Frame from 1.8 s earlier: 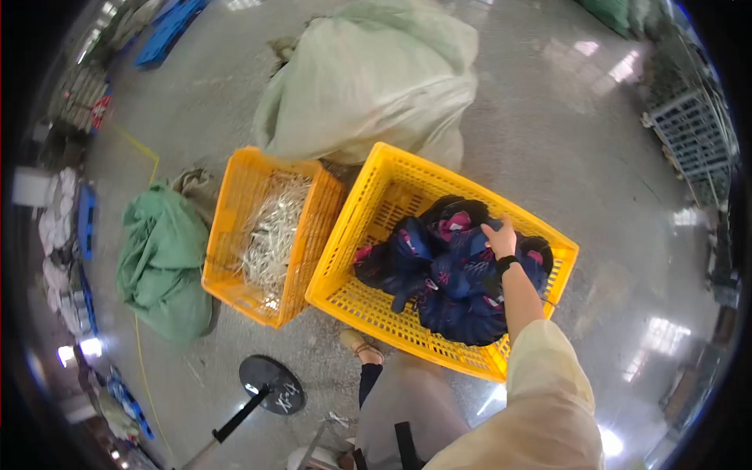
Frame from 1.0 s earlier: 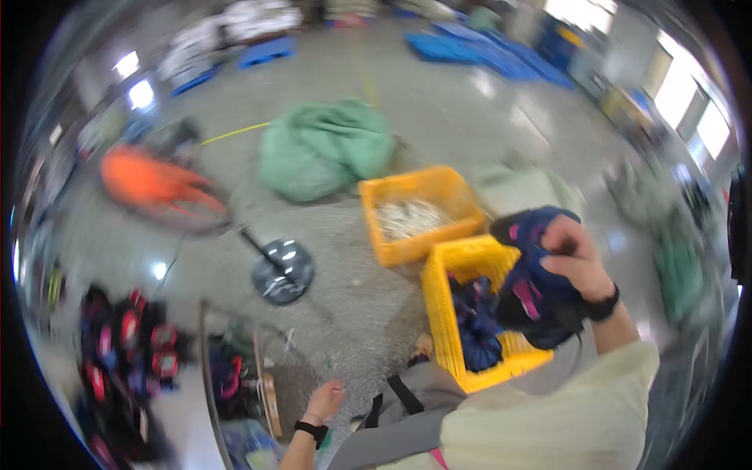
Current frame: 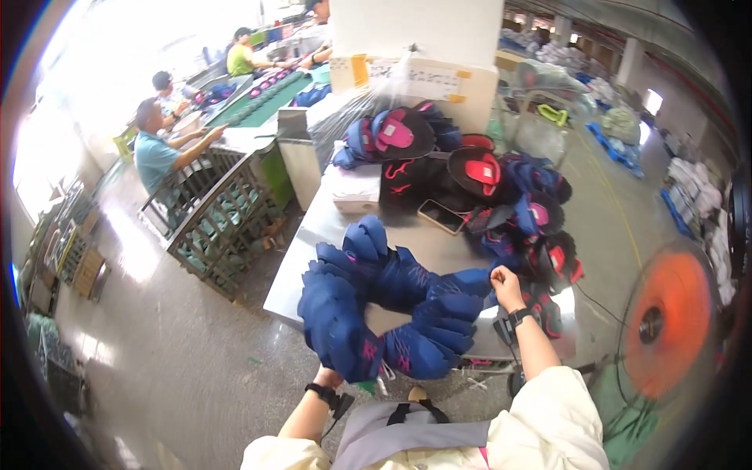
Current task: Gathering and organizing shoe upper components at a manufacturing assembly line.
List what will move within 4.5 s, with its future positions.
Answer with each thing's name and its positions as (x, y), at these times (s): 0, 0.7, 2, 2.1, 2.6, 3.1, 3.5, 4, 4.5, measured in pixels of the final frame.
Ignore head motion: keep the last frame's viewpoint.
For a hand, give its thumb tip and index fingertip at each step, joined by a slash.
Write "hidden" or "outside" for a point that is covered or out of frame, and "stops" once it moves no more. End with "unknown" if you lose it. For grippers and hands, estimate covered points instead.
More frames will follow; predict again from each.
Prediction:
stack of blue shoe uppers: (335, 308) (358, 267) (361, 238) (364, 237) (364, 243) (366, 241) (365, 243) (364, 241) (357, 235)
stack of blue shoe uppers: (435, 323) (444, 284) (464, 263) stops
white tie strap: (383, 374) (391, 325) (407, 305) (412, 301) (421, 312) (424, 301) (410, 297) (415, 360) (402, 309)
left hand: (339, 344)/(343, 335) (333, 303)/(316, 290) (379, 302)/(394, 295) (387, 308)/(398, 304) (399, 308)/(401, 310) (403, 304)/(404, 308) (397, 311)/(402, 310) (402, 308)/(406, 304) (378, 302)/(376, 299)
right hand: (492, 281)/(493, 278) (482, 239)/(478, 224) (422, 307)/(428, 307) (431, 297)/(433, 295) (403, 315)/(400, 316) (400, 308)/(398, 312) (406, 311)/(403, 317) (437, 394)/(439, 395) (427, 308)/(429, 311)

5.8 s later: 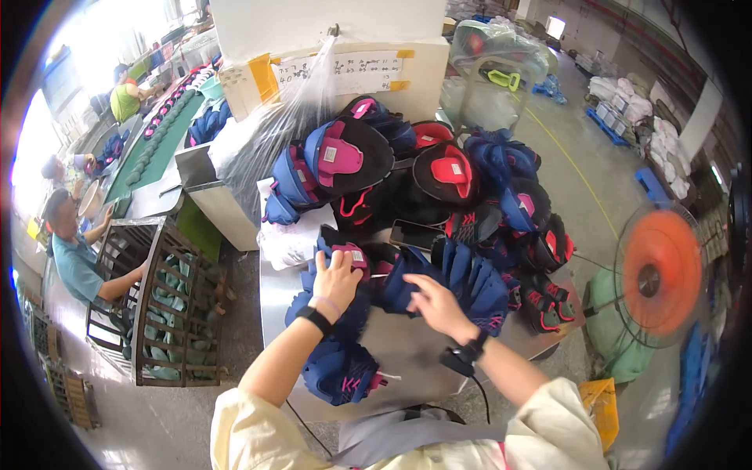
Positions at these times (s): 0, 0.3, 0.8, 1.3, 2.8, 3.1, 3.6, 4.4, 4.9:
stack of blue shoe uppers: (335, 335) (331, 340) (332, 331) (333, 332) (182, 153) (193, 103) (207, 137) (213, 126) (213, 126)
stack of blue shoe uppers: (464, 288) (464, 288) (464, 288) (464, 288) hidden hidden hidden hidden (448, 285)
white tie strap: (388, 376) (366, 276) (426, 220) (404, 219) hidden hidden hidden hidden (397, 218)
left hand: (354, 288)/(356, 274) (343, 297)/(346, 287) (333, 294)/(341, 284) (328, 320)/(306, 291) (160, 206)/(134, 192) (177, 140)/(154, 136) (197, 154)/(192, 145) (205, 139)/(208, 135) (376, 271)/(389, 244)
right hand: (419, 295)/(410, 279) (388, 268)/(386, 278) (468, 218)/(478, 188) (337, 299)/(337, 278) (165, 163)/(160, 158) (182, 109)/(178, 103) (217, 120)/(214, 114) (266, 222)/(269, 221) (433, 383)/(447, 386)

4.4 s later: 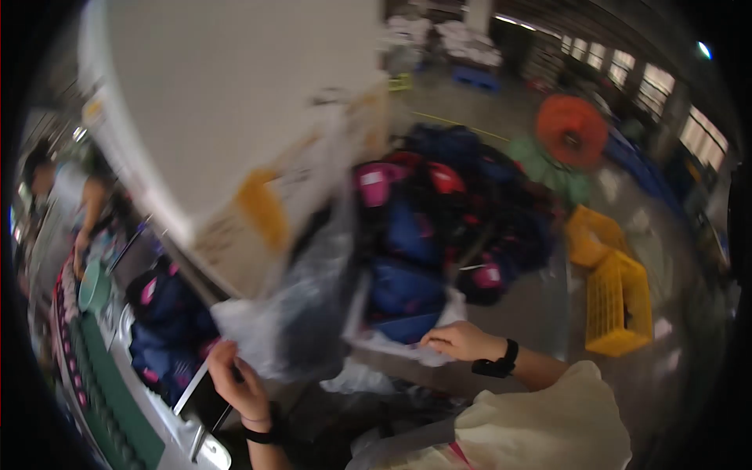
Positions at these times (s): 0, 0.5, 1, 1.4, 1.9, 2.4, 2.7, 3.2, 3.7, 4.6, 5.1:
stack of blue shoe uppers: hidden (515, 250) (513, 259) (551, 348) hidden hidden hidden hidden hidden hidden hidden
white tie strap: hidden (490, 238) (475, 256) (537, 424) hidden hidden hidden hidden hidden hidden hidden
left hand: (250, 360)/(246, 352) (480, 290)/(467, 267) (509, 300)/(500, 296) (530, 436)/(523, 439) unknown
right hand: (436, 343)/(430, 341) (561, 301)/(565, 294) (561, 266)/(560, 268) (605, 238)/(600, 240) unknown

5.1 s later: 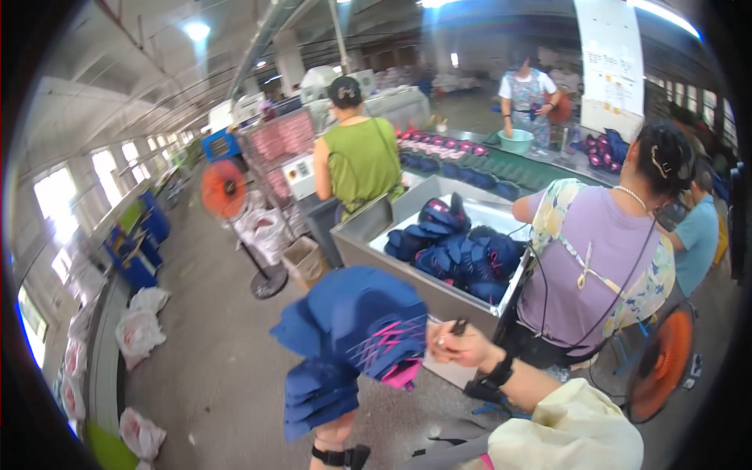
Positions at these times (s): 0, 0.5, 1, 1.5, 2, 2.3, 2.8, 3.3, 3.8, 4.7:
stack of blue shoe uppers: (347, 335) (451, 211) (458, 236) (458, 236) (458, 236) hidden hidden hidden hidden hidden
white tie strap: hidden (355, 217) (460, 260) outside hidden hidden hidden hidden hidden hidden
small black thread snips: (456, 329) (469, 462) outside hidden hidden hidden hidden hidden hidden hidden
left hand: (316, 388)/(330, 375) (412, 223)/(413, 225) (459, 293)/(477, 278) outside unknown
right hand: (448, 337)/(442, 348) (480, 238)/(481, 242) (460, 301)/(461, 306) unknown

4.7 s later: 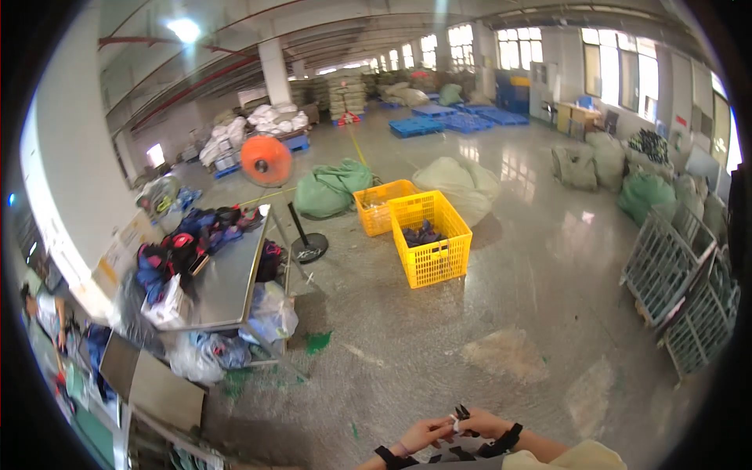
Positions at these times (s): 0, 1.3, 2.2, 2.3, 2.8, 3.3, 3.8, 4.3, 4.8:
tied bundle of blue shoe uppers: (423, 234) (423, 234) (424, 230) (422, 219) (401, 129) (310, 164) (197, 240) (209, 245) (215, 253)
white tie strap: (455, 423) (359, 233) hidden hidden hidden hidden hidden hidden hidden
small black thread snips: (462, 414) hidden hidden hidden (405, 129) (320, 124) (217, 173) hidden hidden
left hand: (448, 427)/(454, 422) (354, 233)/(353, 236) (350, 231)/(348, 235) (349, 234)/(349, 236) (335, 259)/(333, 262) (336, 302)/(334, 307) (321, 313)/(320, 318) (255, 298)/(242, 304) (259, 254)/(252, 256)
right hand: (454, 426)/(455, 429) (421, 241)/(421, 244) (420, 239)/(423, 242) (417, 229)/(421, 231) (398, 133)/(401, 134) (315, 132)/(316, 131) (215, 182)/(216, 183) (236, 249)/(226, 250) (249, 244)/(238, 241)

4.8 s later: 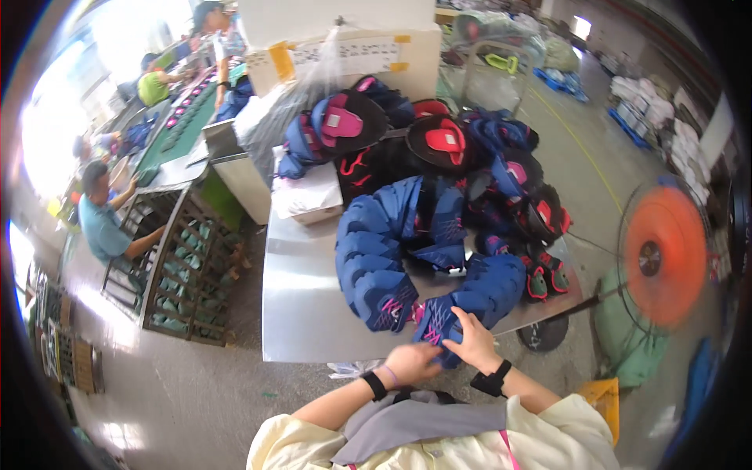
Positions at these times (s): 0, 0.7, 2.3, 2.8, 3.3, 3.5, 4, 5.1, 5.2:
tied bundle of blue shoe uppers: (423, 253) (403, 247) (410, 257) (410, 257) (410, 257) (410, 257) (411, 255) (410, 263) (404, 262)
left hand: (429, 362)/(430, 343) (385, 316)/(383, 311) (404, 311)/(399, 310) (406, 310)/(404, 310) (415, 332)/(412, 332) (417, 343)/(417, 343) (435, 331)/(460, 324) (380, 233)/(380, 232) (374, 234)/(373, 234)
right hand: (448, 339)/(456, 307) (468, 314)/(463, 296) (389, 325)/(387, 337) (388, 323)/(388, 326) (423, 337)/(421, 334) (423, 326)/(427, 321) (438, 355)/(433, 351) (405, 245)/(405, 237) (401, 246)/(402, 246)

